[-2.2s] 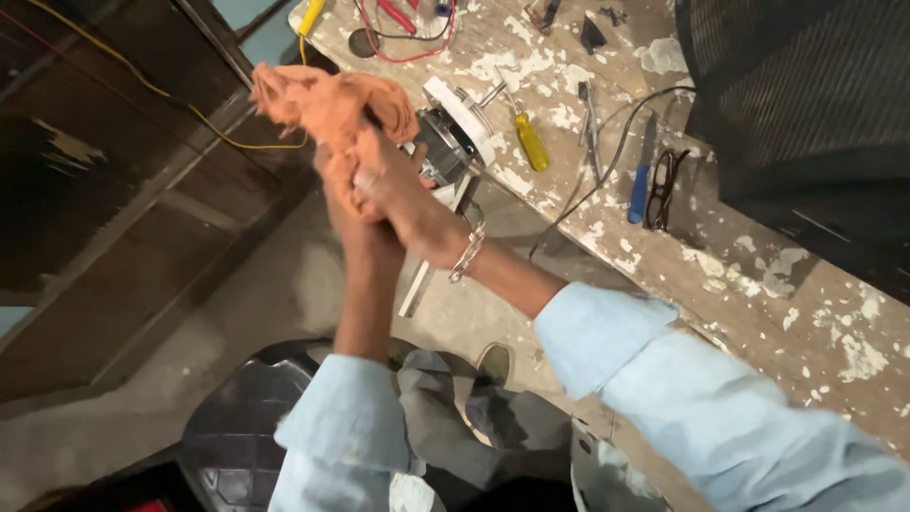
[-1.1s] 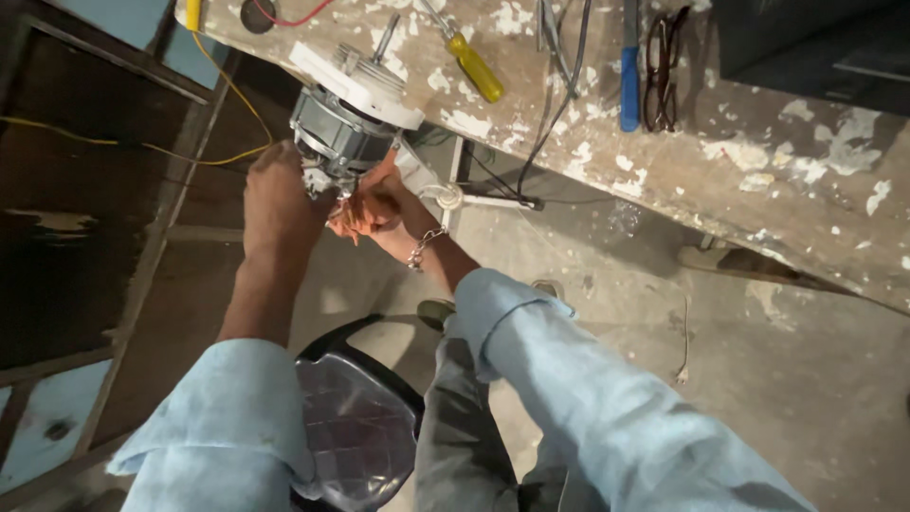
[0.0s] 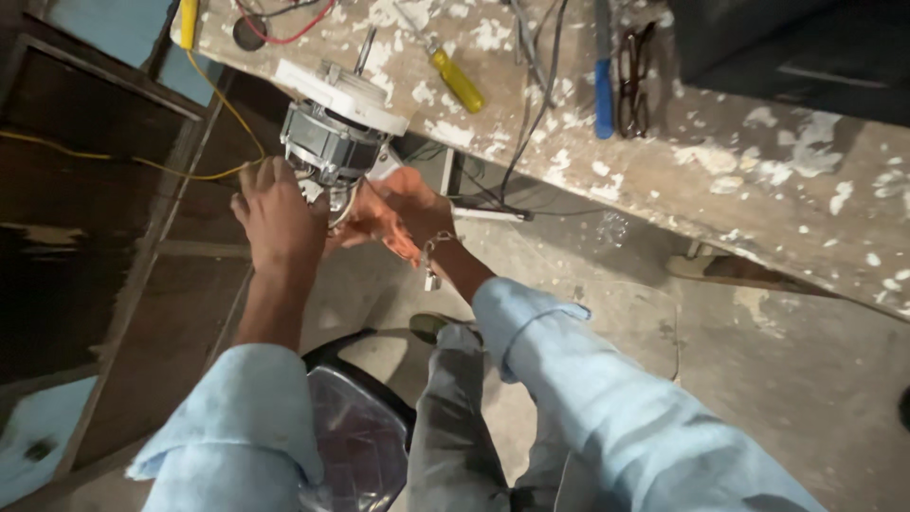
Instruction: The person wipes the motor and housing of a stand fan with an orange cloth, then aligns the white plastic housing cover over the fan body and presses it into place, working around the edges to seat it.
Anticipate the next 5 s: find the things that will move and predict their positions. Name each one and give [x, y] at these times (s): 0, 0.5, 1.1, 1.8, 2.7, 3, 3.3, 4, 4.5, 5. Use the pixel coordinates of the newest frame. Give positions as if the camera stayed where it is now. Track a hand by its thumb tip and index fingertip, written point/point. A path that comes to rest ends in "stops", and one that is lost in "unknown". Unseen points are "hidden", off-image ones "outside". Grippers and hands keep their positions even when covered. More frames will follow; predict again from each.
orange cloth: [381, 213] [421, 138] [642, 152] [779, 142] [773, 123] stops
stand fan with exposed motor: [331, 138] [333, 137] [333, 137] [333, 137] [328, 95] [359, 98] [391, 82] [377, 90] [386, 86] [369, 84]
left hand: [324, 198]/[286, 162] [418, 156]/[408, 133] [615, 156]/[624, 165] [671, 155]/[672, 141] [358, 91]/[274, 18] [382, 106]/[303, 39] [411, 89]/[333, 24] [404, 118]/[314, 33] [407, 115]/[341, 55] [382, 114]/[329, 56]
right hand: [371, 176]/[382, 173] [449, 86]/[409, 98] [641, 172]/[683, 90] [704, 167]/[782, 121] [401, 74]/[396, 41] [403, 76]/[391, 53] [425, 29]/[419, 18] [384, 63]/[390, 34] [437, 0]/outside [468, 31]/[470, 18]

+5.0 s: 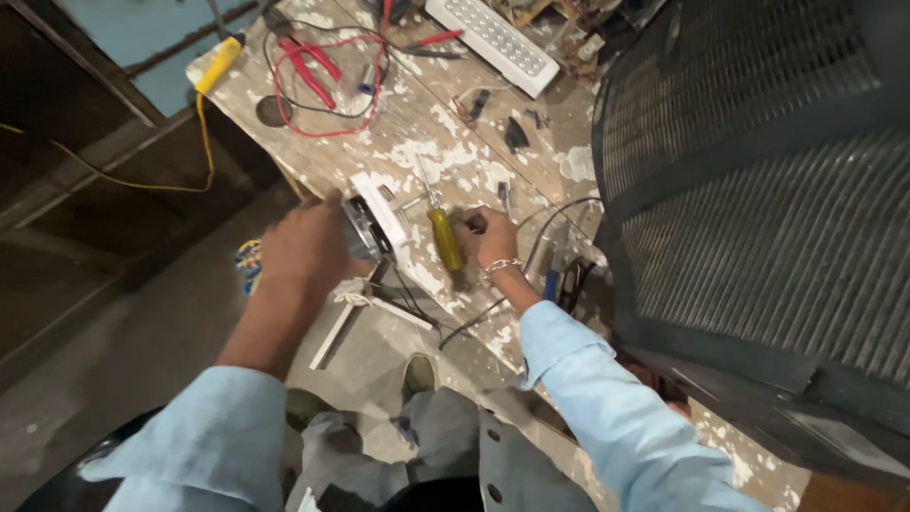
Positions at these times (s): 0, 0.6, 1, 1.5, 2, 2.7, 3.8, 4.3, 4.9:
stand fan with exposed motor: [358, 230] [345, 227] [341, 227] [358, 234] [364, 238] [362, 239] [368, 247] [361, 238] [363, 238]
yellow-handled screwdriver: [442, 229] [443, 217] [486, 199] [463, 222] [443, 188] [456, 214] stops
left hand: [364, 270]/[337, 203] [354, 271]/[330, 198] [353, 272]/[324, 193] [372, 274]/[337, 199] [371, 280]/[343, 204] [367, 273]/[339, 199] [326, 306]/[276, 225] [314, 289]/[228, 299] [286, 266]/[293, 261]
right hand: [454, 220]/[459, 210] [440, 234]/[457, 227] [501, 146]/[503, 161] [490, 145]/[487, 164] [440, 184]/[439, 139] [427, 200]/[435, 173] [424, 202]/[403, 205] [417, 194]/[393, 196] [421, 188]/[399, 199]

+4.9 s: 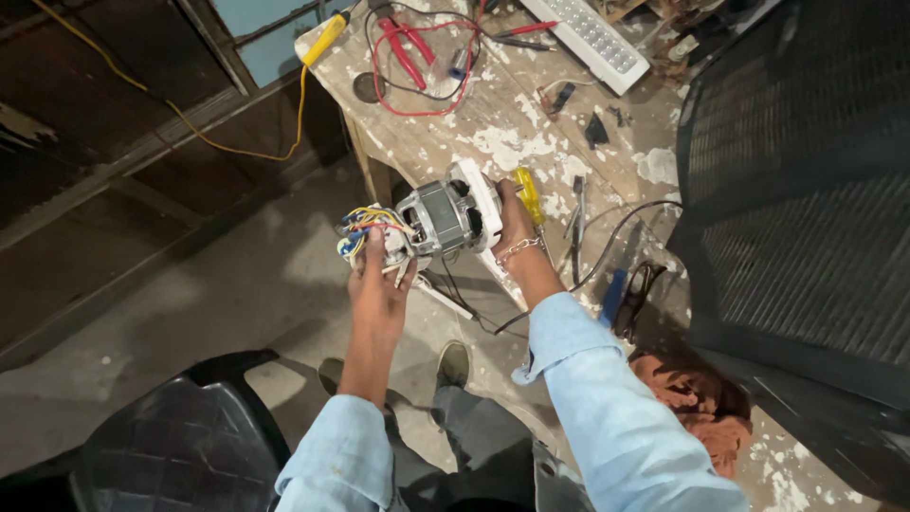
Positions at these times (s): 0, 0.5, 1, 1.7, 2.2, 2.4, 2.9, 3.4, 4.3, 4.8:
stand fan with exposed motor: [439, 218] [441, 225] [430, 254] [450, 346] [428, 367] [421, 373] [360, 392] [354, 423] [460, 424] [419, 377]
left hand: [375, 234]/[378, 231] [390, 248]/[384, 238] [369, 275]/[369, 263] [394, 374]/[392, 353] [361, 393]/[370, 365] [354, 390]/[363, 367] [289, 396]/[301, 377] [286, 417]/[300, 395] [432, 399]/[433, 384] [388, 352]/[399, 336]
right hand: [501, 175]/[477, 183] [503, 184]/[484, 192] [511, 223]/[488, 226] [528, 306]/[506, 310] [520, 341]/[478, 331] [509, 356]/[466, 342] [457, 389]/[434, 383] [444, 428]/[423, 419] [517, 451]/[511, 426] [481, 417]/[479, 388]

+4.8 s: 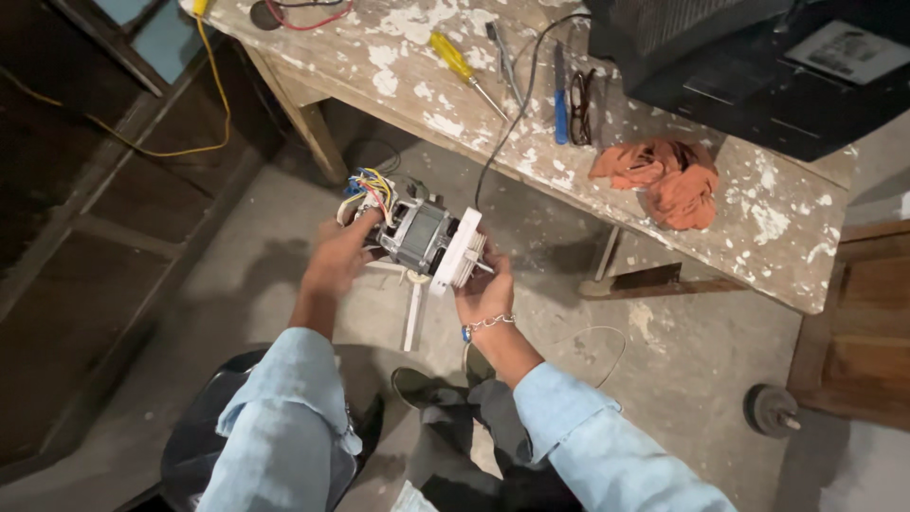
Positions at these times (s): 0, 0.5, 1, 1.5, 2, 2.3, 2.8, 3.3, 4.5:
stand fan with exposed motor: [421, 235] [424, 218] [436, 205] [463, 221] [443, 216] [450, 229] [439, 213] [436, 212] [424, 207]
left hand: [381, 209]/[386, 200] [375, 183]/[377, 203] [436, 198]/[420, 210] [438, 197]/[423, 209] [432, 198]/[412, 226] [433, 200]/[414, 222] [436, 198]/[416, 218] [414, 224]/[396, 239] [372, 262]/[381, 258]
right hand: [491, 255]/[479, 232] [492, 256]/[495, 270] [456, 233]/[461, 251] [486, 254]/[481, 245] [456, 241]/[449, 253] [476, 268]/[479, 249] [486, 222]/[465, 256] [470, 245]/[471, 258] [507, 194]/[500, 225]

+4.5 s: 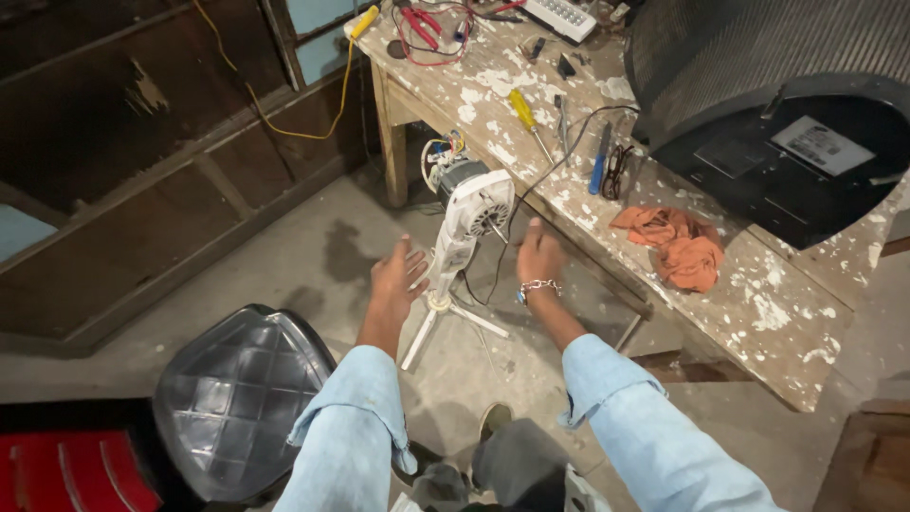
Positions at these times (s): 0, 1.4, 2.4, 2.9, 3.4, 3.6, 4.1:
left hand: [408, 231]/[415, 240] [193, 435]/[203, 425] outside outside outside outside outside
right hand: [534, 213]/[522, 243] [258, 398]/[224, 386] outside outside outside outside outside

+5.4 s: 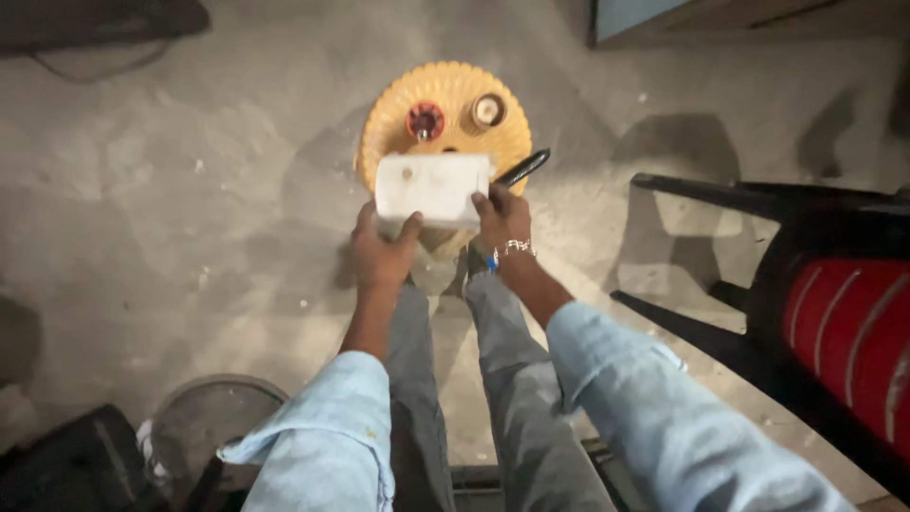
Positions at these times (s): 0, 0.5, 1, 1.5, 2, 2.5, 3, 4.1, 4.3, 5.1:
white plastic housing cover: [432, 189] [548, 116] outside outside outside outside outside outside outside outside
left hand: [422, 217]/[379, 202] [538, 105]/[490, 75] outside outside outside outside outside outside outside outside
right hand: [474, 196]/[476, 192] [624, 151]/[611, 135] outside outside outside outside outside outside outside outside

